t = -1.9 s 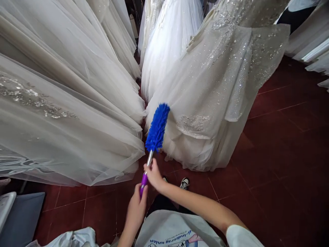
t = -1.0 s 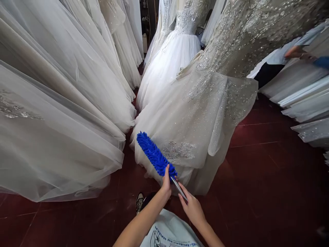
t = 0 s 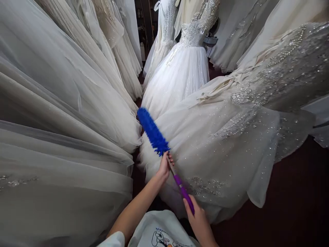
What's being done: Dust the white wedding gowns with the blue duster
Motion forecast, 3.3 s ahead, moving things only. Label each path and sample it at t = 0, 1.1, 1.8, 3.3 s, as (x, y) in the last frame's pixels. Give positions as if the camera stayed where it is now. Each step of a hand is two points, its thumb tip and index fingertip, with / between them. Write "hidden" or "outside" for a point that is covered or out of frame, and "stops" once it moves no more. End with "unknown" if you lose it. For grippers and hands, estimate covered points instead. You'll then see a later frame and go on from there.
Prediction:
blue duster with purple handle: (163, 149) (165, 137) (150, 139) (174, 171)
left hand: (171, 147)/(174, 151) (166, 144)/(169, 148) (150, 142)/(152, 150) (178, 179)/(184, 188)

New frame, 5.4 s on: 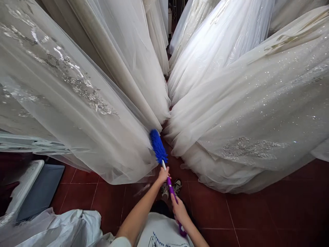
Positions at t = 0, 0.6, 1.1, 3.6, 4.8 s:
blue duster with purple handle: (162, 161) (127, 141) (176, 184) (148, 144) (117, 174)
left hand: (171, 166)/(168, 168) (140, 158)/(144, 156) (185, 195)/(182, 198) (145, 168)/(150, 174) (121, 185)/(120, 190)

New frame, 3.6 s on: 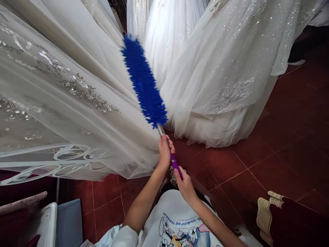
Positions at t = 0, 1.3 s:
blue duster with purple handle: (156, 117) (139, 163)
left hand: (164, 133)/(169, 138) (148, 170)/(148, 175)
right hand: (176, 167)/(173, 171) (139, 200)/(138, 205)

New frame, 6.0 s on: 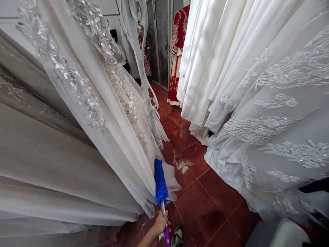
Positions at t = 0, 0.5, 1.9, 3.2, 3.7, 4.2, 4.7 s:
blue duster with purple handle: (162, 197) (174, 182) outside (109, 192) (118, 201) (111, 183) (117, 240)
left hand: (172, 204)/(170, 211) (173, 210)/(173, 213) outside (83, 225)/(97, 226) (114, 221)/(108, 224) (99, 225)/(96, 226) outside

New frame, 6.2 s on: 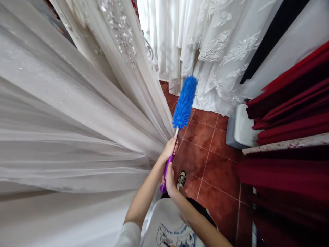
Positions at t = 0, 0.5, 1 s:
blue duster with purple handle: (179, 124) (161, 155) (205, 148)
left hand: (175, 137)/(176, 144) (164, 158)/(165, 167) (212, 160)/(220, 168)

